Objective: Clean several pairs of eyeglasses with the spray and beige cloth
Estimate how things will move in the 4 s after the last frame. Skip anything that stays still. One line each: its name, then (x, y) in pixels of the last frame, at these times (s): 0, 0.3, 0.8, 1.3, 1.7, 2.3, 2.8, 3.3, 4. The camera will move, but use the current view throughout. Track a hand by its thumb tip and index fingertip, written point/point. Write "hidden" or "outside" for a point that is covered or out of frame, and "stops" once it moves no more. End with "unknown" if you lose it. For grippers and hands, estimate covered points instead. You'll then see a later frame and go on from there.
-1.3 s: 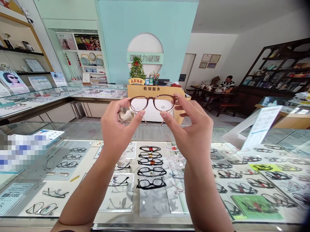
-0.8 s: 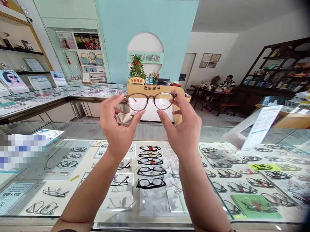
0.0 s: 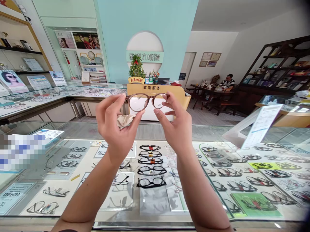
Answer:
brown round-framed eyeglasses: (150, 101) (149, 101) (143, 100) (146, 100) (145, 102) (145, 100) (142, 100) (147, 104) (149, 106)
beige cleaning cloth: (125, 121) (124, 120) (121, 115) (124, 126) (124, 118) (121, 116) (124, 124) (126, 118) (127, 119)
left hand: (144, 112)/(124, 96) (142, 110)/(123, 94) (140, 106)/(117, 89) (140, 105)/(125, 93) (144, 108)/(120, 97) (142, 108)/(119, 93) (139, 109)/(119, 90) (145, 113)/(119, 95) (148, 119)/(122, 96)
right hand: (155, 109)/(163, 90) (154, 109)/(162, 91) (151, 111)/(165, 93) (152, 112)/(168, 90) (154, 110)/(162, 95) (158, 112)/(167, 92) (169, 110)/(168, 95) (177, 104)/(170, 97) (181, 103)/(173, 100)

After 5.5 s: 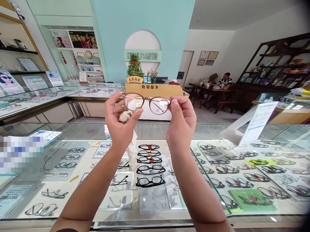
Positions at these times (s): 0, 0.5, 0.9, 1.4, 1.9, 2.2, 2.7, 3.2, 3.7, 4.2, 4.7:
brown round-framed eyeglasses: (146, 103) (143, 108) (147, 116) (147, 113) (143, 108) (140, 110) (126, 150) (109, 163) (121, 164) stops
beige cleaning cloth: (127, 126) (121, 134) (127, 138) (126, 137) (124, 151) (124, 150) (92, 160) (76, 173) (87, 167) (96, 163) (103, 159)
left hand: (144, 113)/(121, 92) (141, 112)/(126, 89) (145, 119)/(138, 92) (143, 114)/(132, 93) (144, 113)/(143, 117) (145, 113)/(140, 115) (116, 137)/(112, 135) (102, 155)/(101, 157) (115, 156)/(115, 158) (116, 155)/(116, 154) (118, 150)/(118, 151)
right hand: (173, 100)/(170, 100) (162, 103)/(158, 106) (149, 111)/(147, 119) (148, 110)/(146, 116) (143, 112)/(141, 115) (142, 117)/(138, 118) (151, 114)/(180, 132) (149, 123)/(181, 139) (149, 124)/(182, 138) (147, 136)/(183, 144) (160, 134)/(181, 140)

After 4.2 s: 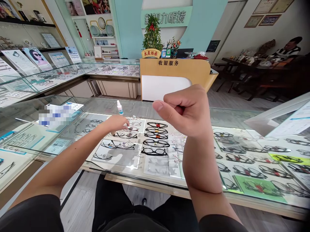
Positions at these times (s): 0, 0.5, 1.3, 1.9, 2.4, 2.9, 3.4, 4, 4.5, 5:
thin clear-framed eyeglasses with tag: (132, 124) (132, 122) (140, 81) (147, 79) (150, 81) (150, 79) (152, 79) (149, 78) (147, 78) (147, 81)
beige cleaning cloth: (110, 131) (116, 130) (131, 117) (135, 111) (136, 112) (137, 106) (136, 112) (134, 113) stops
left hand: (127, 127)/(127, 127) (129, 124)/(129, 125) (137, 85)/(134, 90) (150, 82)/(147, 92) (154, 82)/(149, 92) (153, 84)/(150, 93) (153, 86)/(150, 94) (149, 84)/(146, 91) (144, 82)/(142, 89) (148, 86)/(144, 92)
right hand: (149, 102)/(188, 114) (161, 96)/(187, 112) (168, 92)/(177, 82) (158, 92)/(172, 85) (156, 88)/(171, 86) (154, 89)/(166, 87) (155, 91)/(166, 89) (160, 90)/(170, 89) (170, 81)/(180, 83) (182, 71)/(190, 76)

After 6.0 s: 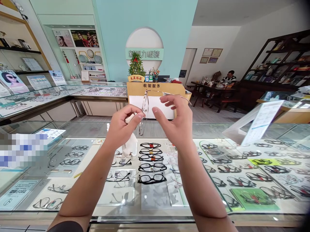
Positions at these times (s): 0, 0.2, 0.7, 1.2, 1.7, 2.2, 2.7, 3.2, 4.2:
thin clear-framed eyeglasses with tag: (144, 112) (146, 113) (145, 111) (130, 107) (138, 105) (142, 108) (153, 106) (154, 105) (157, 114)
beige cleaning cloth: (129, 142) (133, 142) (134, 142) (130, 137) (128, 142) (126, 144) (89, 145) (90, 146) (93, 150)
small white spray bottle: (108, 128) (108, 128) (108, 128) (108, 128) (108, 128) (108, 128) (108, 128) (109, 130) (133, 127)
left hand: (145, 112)/(141, 118) (147, 113)/(143, 119) (146, 112)/(142, 118) (131, 102)/(129, 108) (139, 107)/(138, 111) (137, 109)/(138, 111) (104, 122)/(105, 121) (112, 135)/(109, 130) (137, 124)/(140, 118)
right hand: (154, 108)/(160, 103) (147, 111)/(158, 102) (157, 113)/(158, 96) (155, 113)/(156, 109) (144, 119)/(145, 109) (137, 120)/(135, 113) (148, 116)/(144, 111) (149, 116)/(145, 112) (153, 122)/(149, 121)

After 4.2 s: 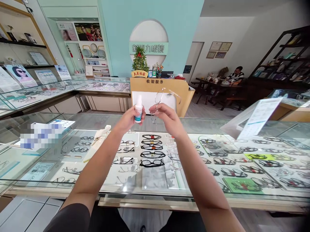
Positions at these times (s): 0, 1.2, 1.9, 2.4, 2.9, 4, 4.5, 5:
thin clear-framed eyeglasses with tag: (158, 106) (149, 128) (148, 129) (155, 125) (154, 124) (154, 124) (156, 123) (159, 121)
beige cleaning cloth: (100, 137) (100, 137) (100, 137) (100, 137) (100, 137) hidden (115, 123) (143, 136)
small white spray bottle: (139, 111) (139, 131) (139, 131) (143, 133) (98, 116) (94, 127) stops
left hand: (141, 114)/(143, 110) (141, 121)/(140, 134) (141, 120)/(140, 134) (147, 127)/(140, 138) (101, 118)/(99, 117) unknown
right hand: (154, 113)/(151, 112) (146, 132)/(144, 137) (147, 132)/(143, 136) (154, 125)/(151, 128) (155, 126)/(153, 130) (154, 127)/(152, 131) (156, 124)/(155, 129) (159, 124)/(155, 127)

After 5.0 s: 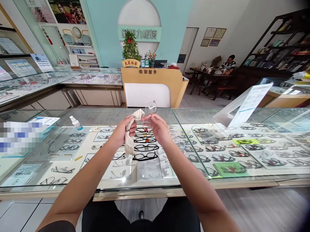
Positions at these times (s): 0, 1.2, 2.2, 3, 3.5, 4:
thin clear-framed eyeglasses with tag: (151, 113) (150, 112) (146, 114) stops
beige cleaning cloth: (131, 131) (134, 134) (137, 137) stops
left hand: (137, 117)/(133, 122) (139, 118)/(139, 121) (143, 123)/(148, 126) (147, 126)/(148, 122) (149, 132)/(149, 127) (151, 130)/(145, 130)
right hand: (150, 116)/(147, 120) (150, 116)/(146, 119) (145, 119)/(141, 122) (144, 119)/(141, 122) (145, 120)/(140, 122) (146, 118)/(136, 122)

